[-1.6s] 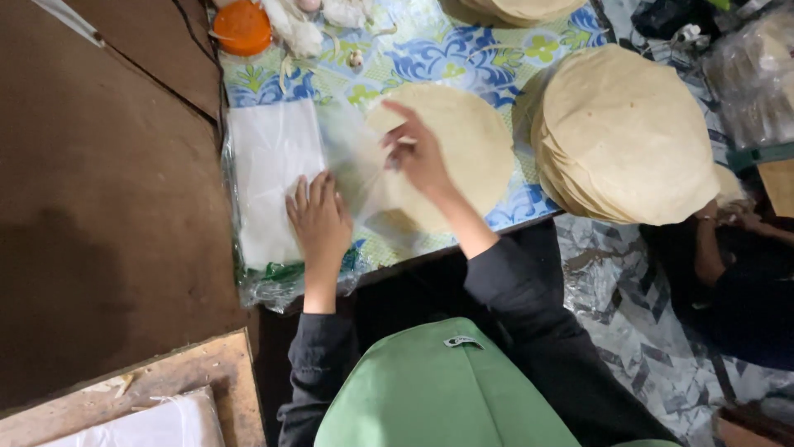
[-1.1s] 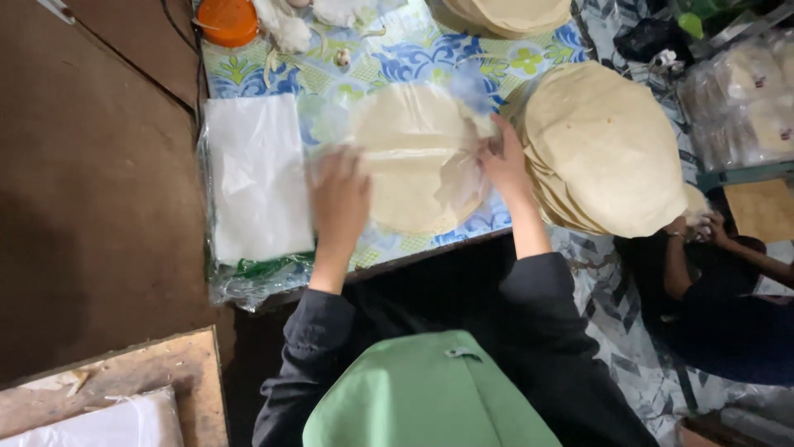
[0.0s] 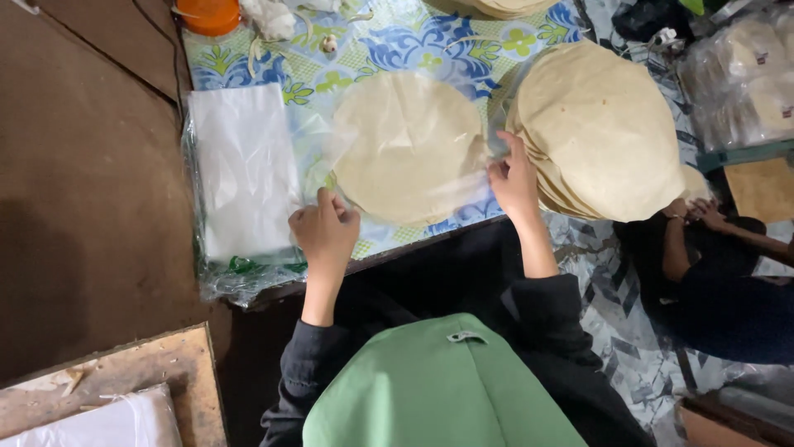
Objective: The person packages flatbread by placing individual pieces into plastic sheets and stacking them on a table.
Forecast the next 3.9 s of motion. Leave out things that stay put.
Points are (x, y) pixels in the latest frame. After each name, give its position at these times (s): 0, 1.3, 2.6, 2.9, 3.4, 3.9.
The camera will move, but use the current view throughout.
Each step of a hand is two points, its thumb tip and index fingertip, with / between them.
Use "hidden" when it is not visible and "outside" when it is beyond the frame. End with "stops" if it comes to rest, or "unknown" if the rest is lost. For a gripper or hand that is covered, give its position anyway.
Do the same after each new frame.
round pale flatbread: (602, 127) (612, 121) (418, 153) (422, 147) (419, 139) (416, 146)
left hand: (349, 208)/(339, 210) (319, 181)/(302, 163) (356, 169)/(344, 168) (350, 153)/(343, 150) (370, 178)/(350, 146) (360, 167)/(345, 161)
right hand: (490, 166)/(501, 132) (587, 109)/(584, 106) (481, 142)/(483, 148) (478, 134)/(485, 139) (468, 164)/(489, 112) (471, 154)/(487, 115)

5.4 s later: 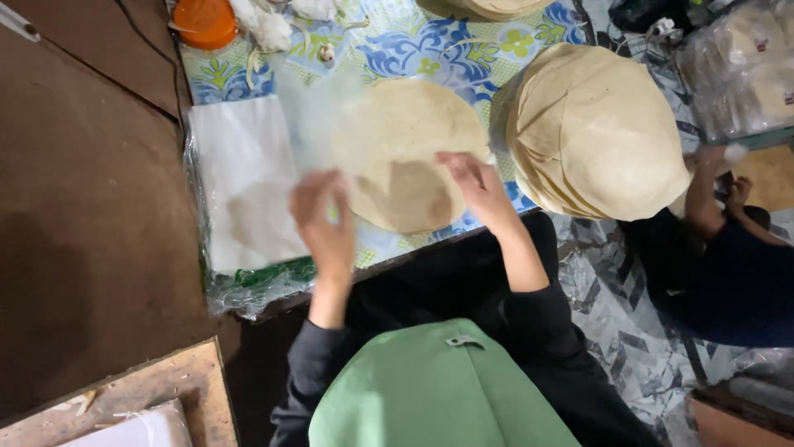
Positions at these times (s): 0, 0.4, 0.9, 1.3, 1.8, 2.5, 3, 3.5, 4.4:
clear plastic sheet: (325, 143) (424, 180) (408, 134) (404, 151) (404, 158) (414, 158) (414, 158) (414, 158) hidden
round flatbread with small brown dots: (604, 130) (604, 130) (604, 130) (604, 130) (604, 130) (604, 130) (616, 140) (743, 177) (411, 170)
left hand: (342, 193)/(341, 180) (389, 230)/(356, 185) (356, 152)/(351, 163) (352, 173)/(345, 192) (360, 207)/(340, 207) (415, 239)/(408, 198) (416, 242)/(408, 199) (411, 209)/(390, 204) (372, 177)/(368, 176)
right hand: (452, 168)/(446, 152) (436, 214)/(413, 194) (468, 138)/(472, 142) (484, 159)/(490, 136) (481, 181)/(493, 151) (549, 152)/(571, 127) (612, 143)/(614, 133) (779, 137)/(766, 128) (473, 144)/(467, 143)

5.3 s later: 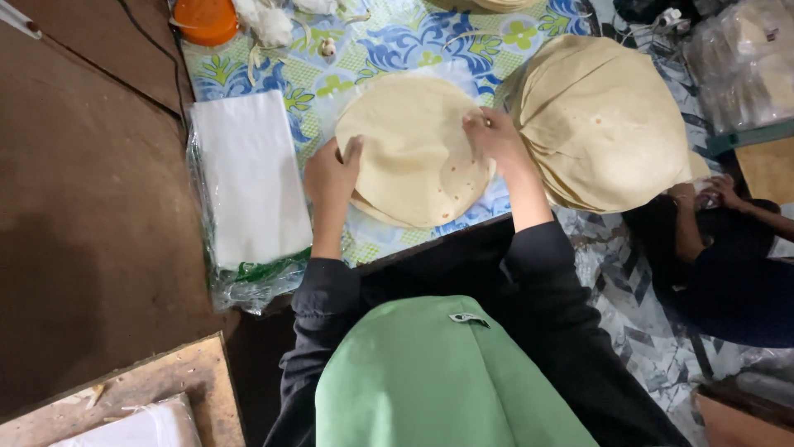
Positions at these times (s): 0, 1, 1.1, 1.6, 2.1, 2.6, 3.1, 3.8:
clear plastic sheet: hidden (242, 171) (242, 171) (244, 176) (273, 171) (285, 173) (332, 166) (345, 178)
left hand: (360, 143)/(345, 157) (305, 184)/(285, 174) (273, 190)/(230, 182) (282, 199)/(278, 170) (294, 224)/(262, 207) (320, 205)/(290, 187) (335, 220)/(287, 174) (340, 180)/(332, 158)
right hand: (465, 119)/(463, 117) (468, 171)/(489, 123) (468, 171)/(494, 122) (415, 189)/(420, 138) (354, 217)/(340, 194) (339, 208)/(330, 204) (350, 206)/(356, 209) (382, 154)/(359, 134)

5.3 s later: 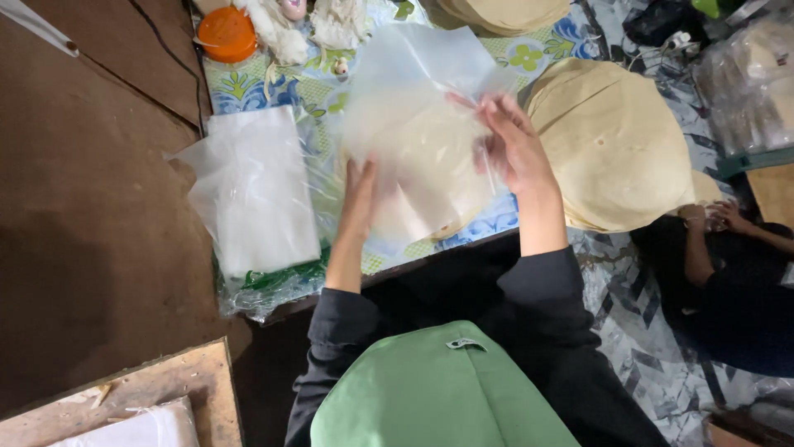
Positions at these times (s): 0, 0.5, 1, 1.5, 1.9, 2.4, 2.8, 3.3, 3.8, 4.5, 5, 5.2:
clear plastic sheet: (422, 130) (413, 154) (419, 165) stops
creased flatbread with browned patches: (610, 143) (610, 143) (610, 143) (610, 143) (603, 145) (606, 140) (604, 149) (614, 145) (741, 152) (439, 251) (409, 240) (436, 261)
left hand: (367, 157)/(351, 148) (367, 174)/(328, 155) (365, 214)/(338, 189) (385, 210)/(391, 190) (392, 218)/(389, 192) (403, 218)/(396, 195) (314, 207)/(271, 191) (306, 204)/(266, 191) (411, 210)/(409, 186) (435, 273)/(455, 237) (413, 266)/(434, 235) (452, 256)/(444, 242)
right hand: (492, 105)/(484, 111) (488, 155)/(486, 148) (494, 188)/(507, 152) (478, 185)/(477, 170) (539, 156)/(550, 139) (614, 146)/(617, 148) (537, 162)/(546, 141) (558, 156)/(563, 145) (784, 195)/(764, 195) (455, 276)/(456, 223) (453, 267)/(451, 264) (469, 251)/(465, 253)

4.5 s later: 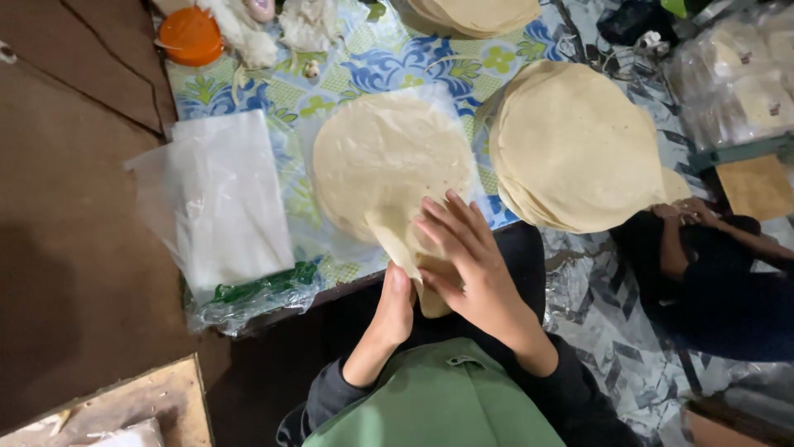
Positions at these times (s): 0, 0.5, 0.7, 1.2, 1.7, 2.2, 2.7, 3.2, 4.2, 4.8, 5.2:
creased flatbread with browned patches: (407, 248) (375, 239) (404, 259) (381, 228) (422, 254) (451, 259) (418, 251) (441, 270) (406, 154) (404, 149) (404, 138)
left hand: (402, 271)/(423, 232) (381, 264)/(403, 232) (419, 252)/(412, 238) (403, 257)/(405, 242) (369, 252)/(373, 232) (420, 286)/(415, 252) (353, 267)/(357, 241) (342, 276)/(351, 253) (360, 142)/(336, 138) (338, 137)/(320, 120) (340, 151)/(305, 121)
right hand: (422, 273)/(419, 219) (421, 263)/(419, 260) (437, 247)/(434, 248) (434, 251)/(421, 238) (438, 248)/(432, 240) (475, 244)/(461, 237) (458, 210)/(435, 209) (503, 291)/(482, 237) (460, 169)/(455, 159) (458, 159)/(453, 153) (443, 183)/(471, 120)

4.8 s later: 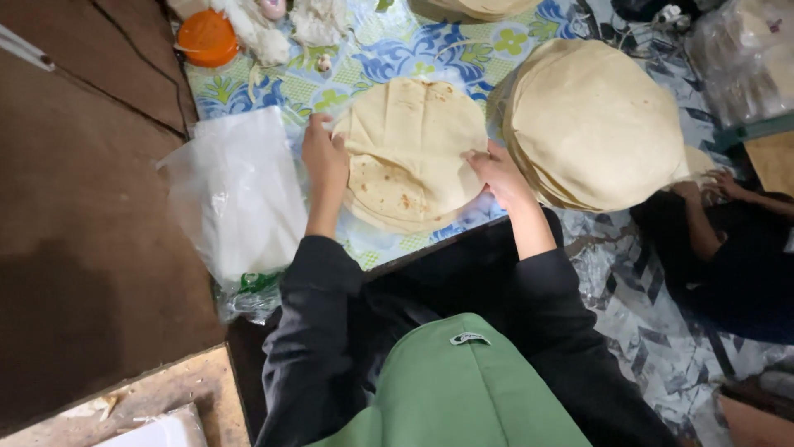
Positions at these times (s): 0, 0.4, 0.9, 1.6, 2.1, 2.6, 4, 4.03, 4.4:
clear plastic sheet: (233, 201) (233, 201) (233, 201) (348, 147) (418, 213) (414, 137) (407, 158) stops
left hand: (345, 135)/(326, 119) (347, 150)/(310, 121) (331, 156)/(332, 128) (347, 210)/(339, 176) (370, 241)/(357, 192) (342, 141)/(304, 127) (368, 202)/(373, 197) (365, 207)/(369, 205) (354, 213)/(358, 217)
right hand: (468, 155)/(463, 148) (451, 182)/(480, 114) (408, 167)/(422, 118) (388, 174)/(379, 183) (446, 221)/(429, 219) (472, 115)/(486, 99) (480, 191)/(461, 162) (482, 189)/(463, 161) (492, 194)/(474, 162)

